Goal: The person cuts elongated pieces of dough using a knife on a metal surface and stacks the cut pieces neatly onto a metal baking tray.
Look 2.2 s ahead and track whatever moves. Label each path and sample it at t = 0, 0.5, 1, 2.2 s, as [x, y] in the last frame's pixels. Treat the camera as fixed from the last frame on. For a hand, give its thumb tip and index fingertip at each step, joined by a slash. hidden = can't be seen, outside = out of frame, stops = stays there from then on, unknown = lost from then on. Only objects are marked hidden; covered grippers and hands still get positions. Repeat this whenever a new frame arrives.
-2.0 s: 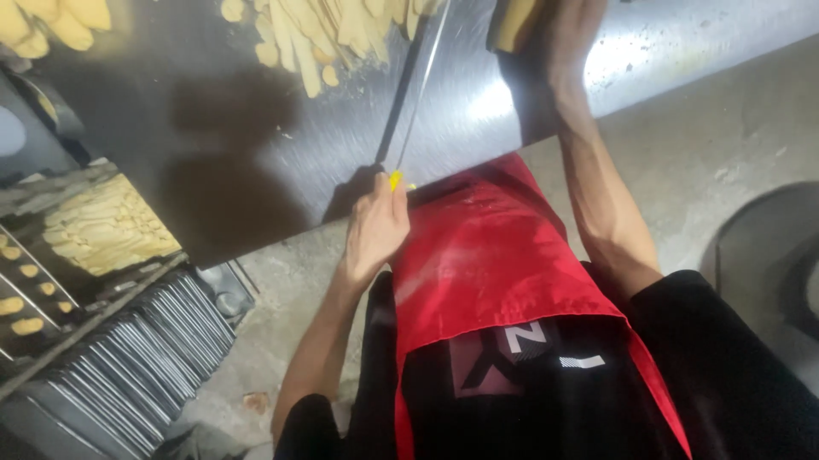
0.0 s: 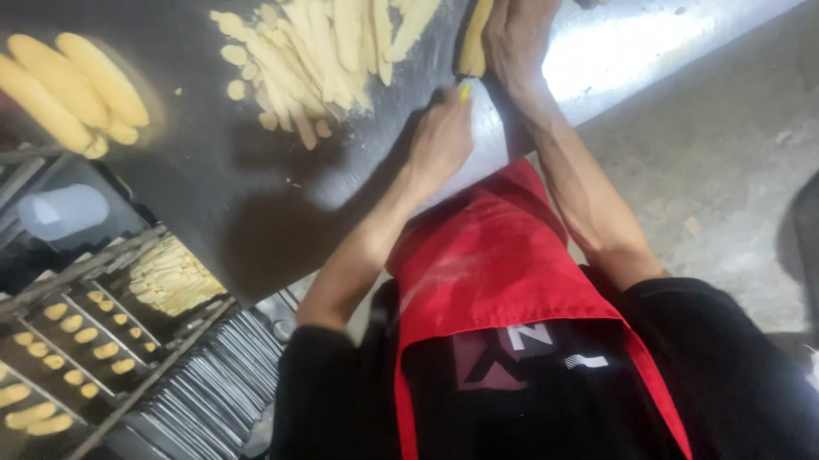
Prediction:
long knife with yellow handle: [471, 66] [476, 62] [422, 192] [491, 129]
trimmed oblong dough piece: hidden hidden [522, 24] outside
left hand: [461, 112]/[455, 108] [465, 111]/[452, 110] [409, 257]/[406, 249] [474, 199]/[463, 195]

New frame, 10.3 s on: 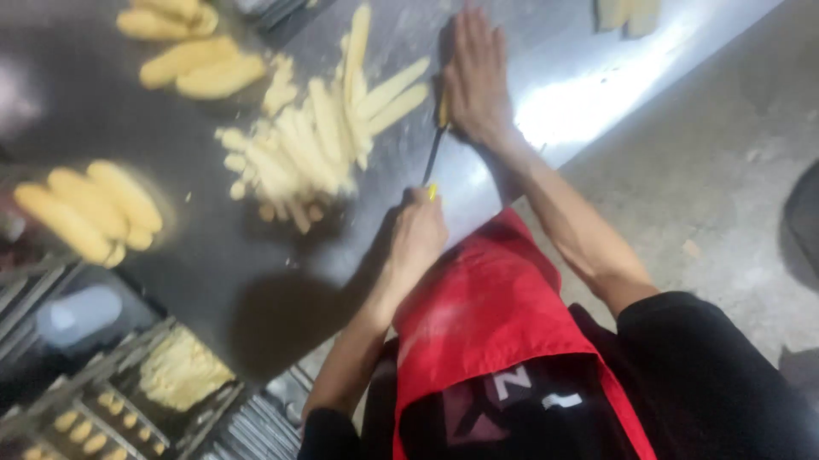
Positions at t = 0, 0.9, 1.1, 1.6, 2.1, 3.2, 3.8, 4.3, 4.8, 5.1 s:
long knife with yellow handle: [442, 141] [414, 265] [369, 252] [314, 236] [336, 219] [245, 284] [233, 295] [218, 292] [388, 196] [394, 162]
trimmed oblong dough piece: [448, 92] [441, 175] [407, 184] [602, 174] [582, 100] hidden hidden hidden [568, 186] [568, 186]
oblong golden dough roll: [125, 195] [125, 195] [125, 195] [125, 195] [125, 195] [125, 195] [178, 194] [247, 192] [589, 113] [496, 107]
oblong golden dough roll: hidden hidden hidden hidden hidden hidden hidden [349, 78] [586, 76] [491, 100]
left hand: [438, 185]/[431, 182] [392, 326]/[394, 319] [373, 319]/[376, 313] [338, 293]/[335, 288] [357, 287]/[355, 287] [290, 338]/[290, 330] [279, 343]/[285, 342] [272, 334]/[276, 328] [384, 260]/[382, 248] [393, 226]/[388, 215]
right hand: [451, 68]/[464, 23] [501, 99]/[531, 45] [478, 110]/[547, 45] [618, 124]/[636, 100] [619, 49]/[662, 4] [284, 114]/[292, 73] unknown

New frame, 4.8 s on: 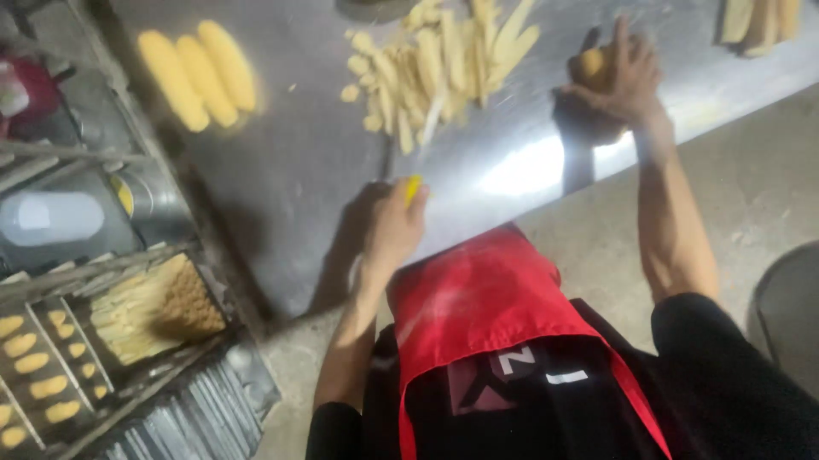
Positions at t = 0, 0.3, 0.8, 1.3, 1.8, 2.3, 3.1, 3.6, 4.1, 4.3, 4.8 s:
long knife with yellow handle: [431, 128] [433, 107] [425, 119] [441, 113] [412, 87] [431, 93] [438, 125] [405, 163] [410, 117] [415, 114] [455, 98]
oblong golden dough roll: [617, 64] [534, 60] [513, 67] [470, 81] [443, 51] [483, 59] [473, 66] [466, 57] [519, 86] [479, 73] [506, 79]
oblong golden dough roll: [591, 66] [515, 74] [494, 86] [458, 105] [432, 75] [475, 77] [474, 76] [465, 64] [497, 70] [501, 55] [524, 47]
left hand: [421, 189]/[414, 184] [424, 166]/[416, 161] [420, 175]/[412, 176] [433, 172]/[425, 174] [411, 148]/[404, 149] [426, 143]/[420, 143] [430, 182]/[426, 180] [397, 230]/[389, 226] [404, 183]/[396, 184] [413, 172]/[404, 173] [447, 147]/[438, 150]
right hand: [574, 92]/[627, 20] [525, 81]/[544, 39] [491, 122]/[510, 57] [467, 130]/[475, 62] [429, 102]/[451, 30] [461, 100]/[486, 47] [458, 102]/[476, 51] [460, 92]/[469, 51] [531, 80]/[561, 48] [477, 73]/[507, 47] [486, 100]/[519, 38]

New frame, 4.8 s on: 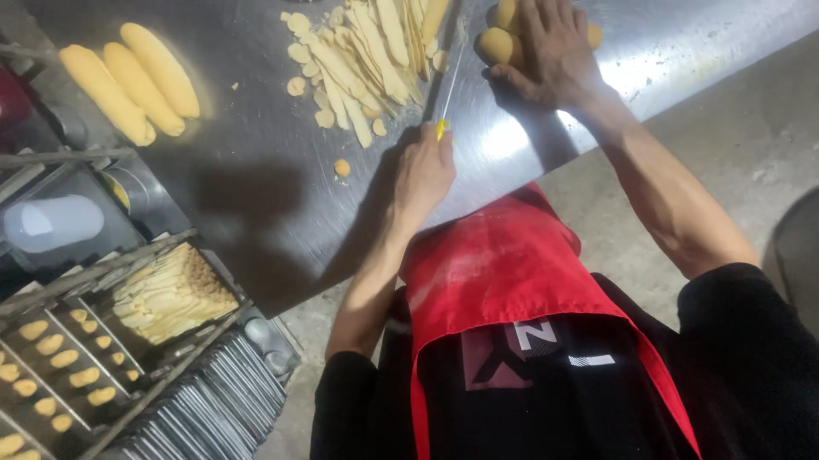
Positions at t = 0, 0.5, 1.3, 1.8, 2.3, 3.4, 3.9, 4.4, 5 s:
long knife with yellow handle: [453, 77] [476, 60] [450, 113] [340, 174] [326, 165] [424, 66] [427, 57] [426, 95] [382, 121]
oblong golden dough roll: [512, 49] [511, 53] [518, 15] [499, 46] [381, 122] [427, 70] [445, 49] [461, 43] [482, 32]
oblong golden dough roll: [525, 18] [527, 21] outside [536, 34] [489, 21] hidden hidden hidden hidden
left hand: [448, 135]/[439, 136] [465, 107]/[452, 111] [419, 209]/[419, 196] [345, 229]/[344, 223] [332, 225]/[338, 221] [423, 118]/[413, 111] [424, 109]/[417, 106] [415, 165]/[412, 154] [385, 186]/[379, 180]
right hand: [489, 75]/outside [493, 74]/[525, 2] [501, 38]/outside [498, 75]/[505, 27] [389, 169]/[361, 137] unknown

